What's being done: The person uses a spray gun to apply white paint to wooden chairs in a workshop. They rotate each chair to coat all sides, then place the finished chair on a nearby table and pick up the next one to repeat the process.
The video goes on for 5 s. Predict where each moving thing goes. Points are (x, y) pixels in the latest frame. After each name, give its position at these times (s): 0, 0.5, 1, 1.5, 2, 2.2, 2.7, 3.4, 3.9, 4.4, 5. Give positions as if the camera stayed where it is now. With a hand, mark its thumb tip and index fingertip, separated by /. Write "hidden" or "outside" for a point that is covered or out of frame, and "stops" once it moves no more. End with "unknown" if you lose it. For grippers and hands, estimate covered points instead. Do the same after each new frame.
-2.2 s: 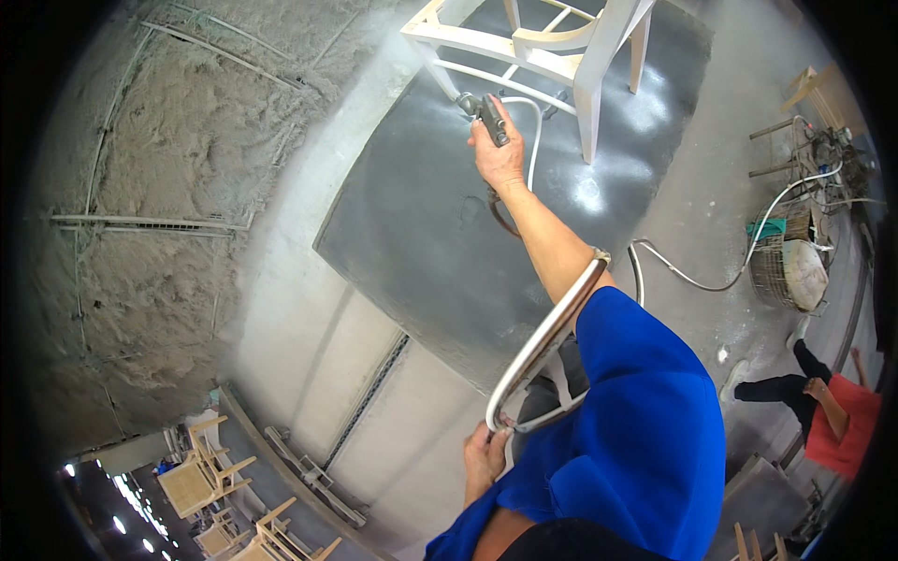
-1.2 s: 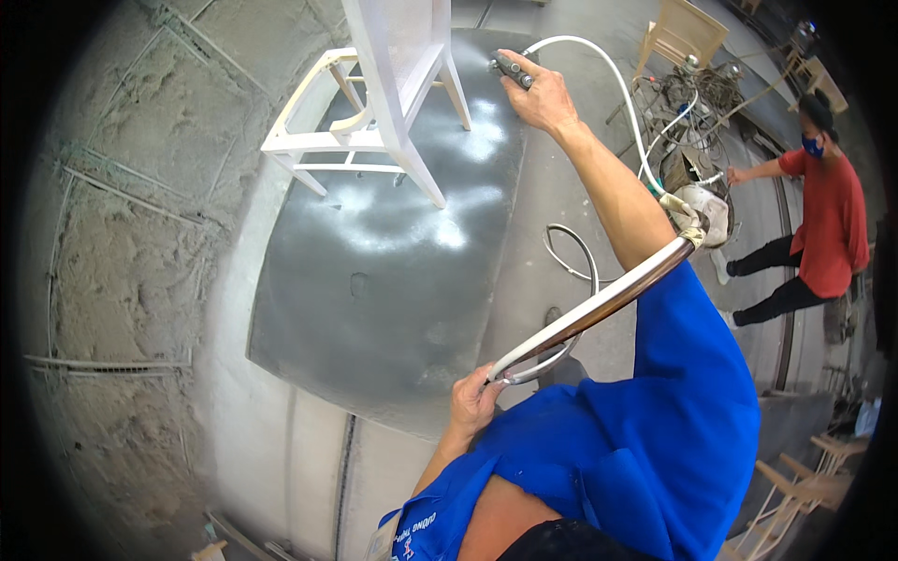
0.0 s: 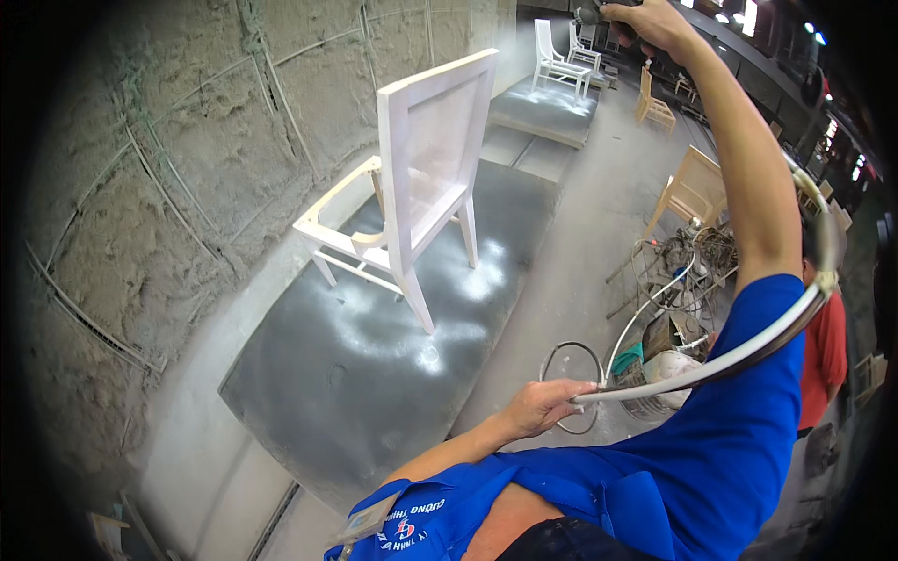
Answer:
wooden cane-back chair: (410, 210) (410, 210) (355, 208) (355, 199) (352, 253) (357, 229) (371, 177) (366, 160) (346, 175) (335, 187) (306, 241)
metal spray gun: (617, 8) (589, 5) (648, 240) (606, 245) (514, 216) (501, 228) (492, 64) (457, 119) (411, 74) (371, 96) (321, 186)
white and brown sprayer hose: (730, 362) (761, 448) (539, 371) (529, 330) (617, 237) (621, 219) (630, 155) (626, 150) (612, 139) (598, 131) (571, 178)
left hand: (572, 415)/(586, 387) (425, 427)/(420, 428) (316, 242)/(313, 246) (306, 236)/(295, 242) (285, 413)/(279, 442) (370, 412)/(382, 429) (444, 298)/(456, 301) (396, 336)/(377, 337) (394, 342)/(360, 357) (411, 338)/(373, 356) (422, 327)/(384, 347)
right hand: (615, 14)/(601, 4) outside/(599, 7) (641, 247)/(651, 232) (595, 251)/(605, 239) (523, 224)/(506, 206) (516, 233)/(492, 221) (494, 78)/(479, 56) (460, 111)/(433, 107) (415, 83)/(384, 77) (383, 110)/(348, 114) (335, 190)/(303, 197)

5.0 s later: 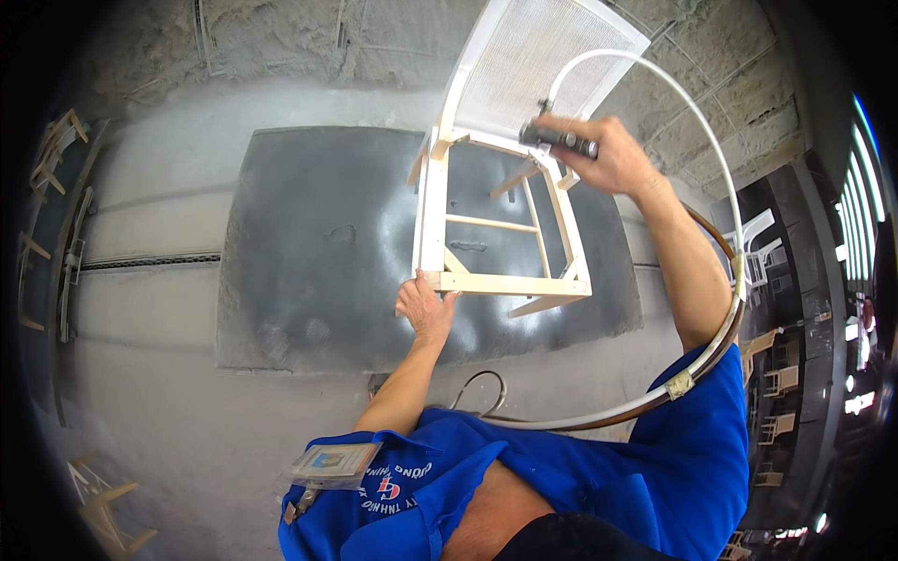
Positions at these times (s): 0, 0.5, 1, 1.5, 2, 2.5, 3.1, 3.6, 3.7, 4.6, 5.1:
wooden cane-back chair: (494, 151) (515, 152) (546, 158) (503, 154) (478, 174) (478, 160) (513, 180) (417, 159) (412, 151) (475, 173) (506, 176)
metal spray gun: (557, 137) (657, 52) (778, 123) (625, 93) (378, 129) (379, 223) (560, 349) (487, 268) (483, 270) (536, 261) (550, 252)
white and brown sprayer hose: (688, 379) (711, 365) (728, 343) (734, 345) (640, 347) (561, 347) (520, 481) (473, 427) (468, 428) (507, 416) (512, 413)
left hand: (456, 295)/(417, 271) (459, 297)/(454, 283) (448, 282)/(450, 280) (480, 292)/(483, 291) (510, 286)/(510, 287) (527, 261)/(527, 243) (483, 172)/(483, 157) (494, 127)/(487, 103) (486, 112)/(484, 86) (498, 137)/(485, 128) (507, 157)/(504, 146)
right hand: (561, 153)/(536, 124) (633, 18)/(623, 8) (776, 100)/(770, 94) outside (381, 143)/(391, 131) (384, 229)/(369, 216) (560, 347)/(563, 337) (492, 265)/(487, 261) (484, 270)/(480, 265) (531, 265)/(540, 249) (543, 254)/(558, 241)

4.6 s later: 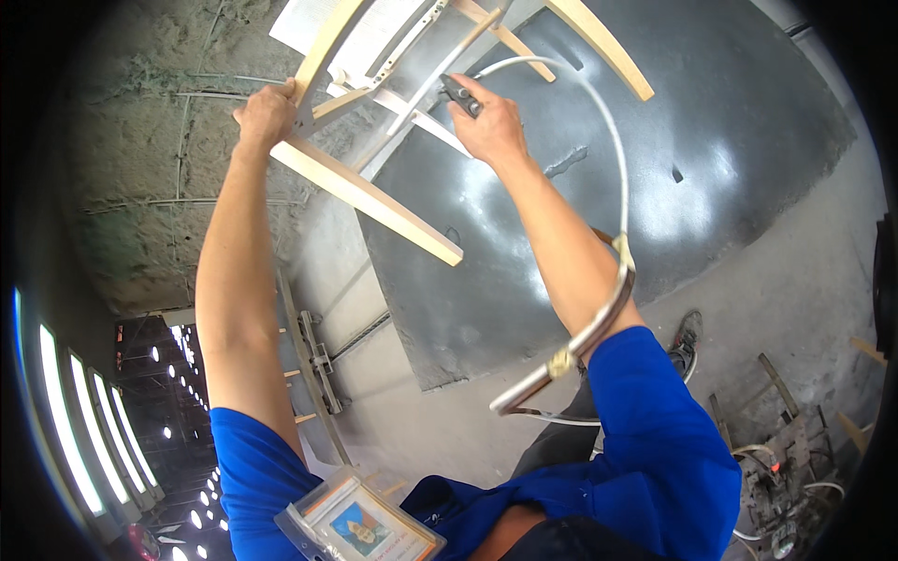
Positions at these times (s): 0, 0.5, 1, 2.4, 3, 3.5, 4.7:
wooden cane-back chair: (393, 77) (397, 59) (401, 46) (409, 44) (441, 46) (420, 96) (420, 96)
metal spray gun: (460, 95) (464, 69) (534, 113) (729, 271) hidden hidden (682, 14)
white and brown sprayer hose: (578, 346) (578, 343) (569, 377) (658, 519) (809, 484) hidden (838, 234)
left hand: (288, 88)/(294, 86) (294, 93)/(301, 81) (297, 83)/(297, 67) (349, 101)/(332, 93) (531, 208)/(519, 199) (827, 356)/(834, 345) (805, 387)/(802, 374)
right hand: (450, 111)/(452, 79) (453, 82)/(456, 48) (517, 118)/(540, 87) (717, 274)/(743, 244) unknown

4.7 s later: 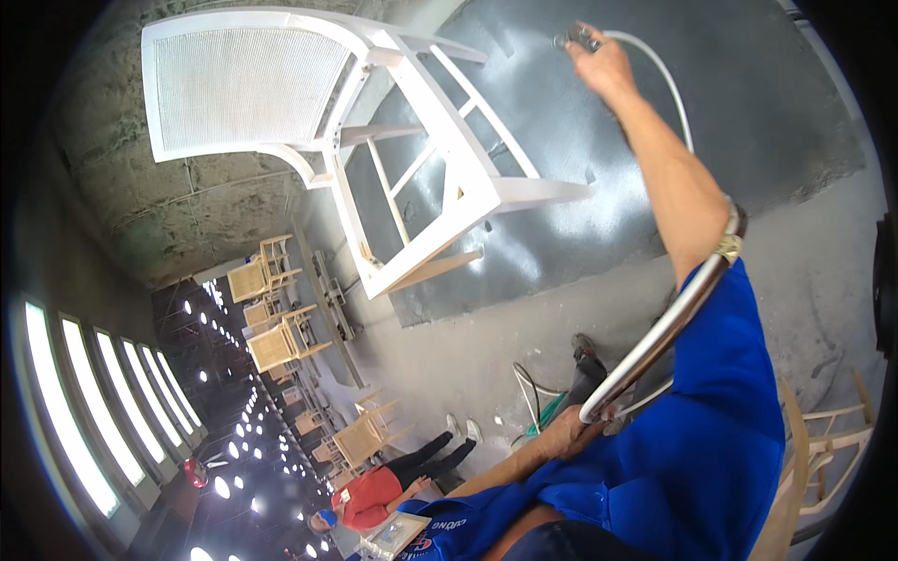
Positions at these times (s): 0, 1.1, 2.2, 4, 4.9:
metal spray gun: (579, 39) (528, 387) (532, 336) (417, 306) (295, 237)
white and brown sprayer hose: (666, 330) (513, 489) (502, 433) (392, 452) (371, 495)
left hand: (603, 422)/(607, 411) (480, 415)/(484, 418) (443, 411)/(447, 410) (380, 375)/(381, 377) (406, 385)/(406, 387)
right hand: (565, 41)/(575, 29) (526, 400)/(534, 370) (522, 341)/(538, 321) (410, 309)/(421, 296) (296, 253)/(306, 226)

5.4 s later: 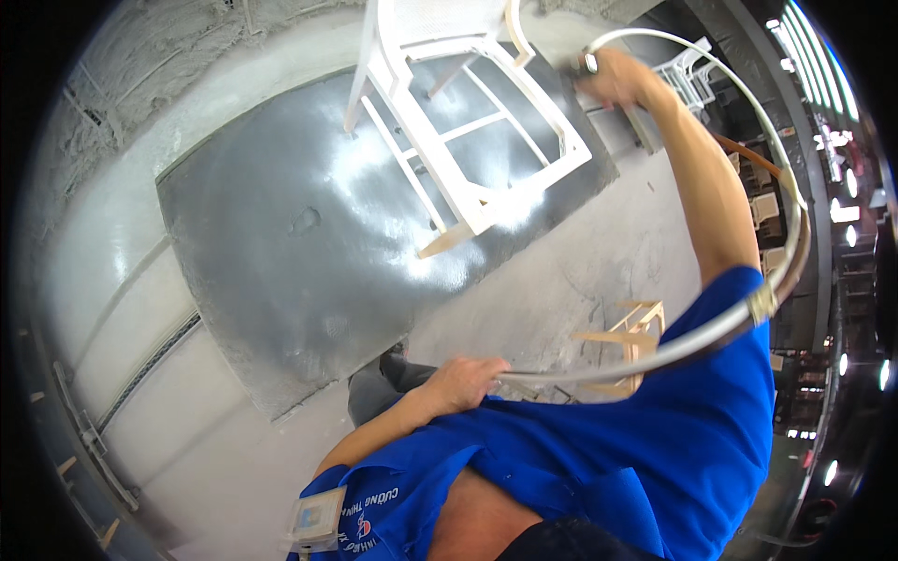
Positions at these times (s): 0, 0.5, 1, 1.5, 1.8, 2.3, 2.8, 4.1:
metal spray gun: (585, 67) (539, 13) (593, 110) (635, 144) (656, 148) (596, 288) (423, 330) (349, 193)
white and brown sprayer hose: (673, 351) (678, 338) (691, 432) (642, 512) (630, 490) (579, 547) (509, 472) (278, 391)
left hand: (495, 384)/(503, 369) (482, 415)/(492, 393) (482, 447)/(495, 429) (463, 473)/(475, 459) (459, 480)/(470, 469) (456, 484)/(466, 481) (387, 484)/(393, 476) (218, 450)/(216, 432)
right hand: (582, 85)/(573, 75) (549, 19)/(515, 3) (601, 121)/(567, 105) (631, 151)/(637, 160) (648, 162)/(648, 141) (584, 307)/(583, 262) (429, 341)/(418, 318) (336, 193)/(361, 182)

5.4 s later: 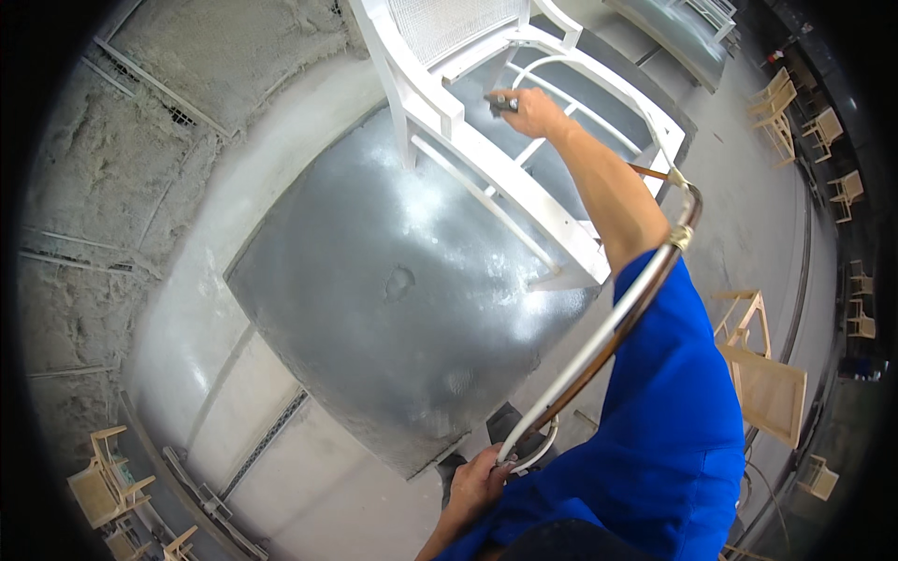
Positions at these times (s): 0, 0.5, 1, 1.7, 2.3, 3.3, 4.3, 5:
metal spray gun: (502, 104) (586, 65) (624, 121) hidden hidden (790, 127) (454, 396) (459, 263)
white and brown sprayer hose: (610, 330) (697, 408) (714, 466) outside (755, 494) (668, 546) outside outside
left hand: (511, 466)/(507, 449) (538, 467)/(543, 449) (521, 474)/(527, 460) (466, 500)/(466, 486) (462, 489)/(457, 468) (472, 548)/(471, 545) outside (267, 519)/(259, 510)
right hand: (508, 113)/(492, 97) (588, 78)/(579, 43) (631, 136)/(584, 83) unknown

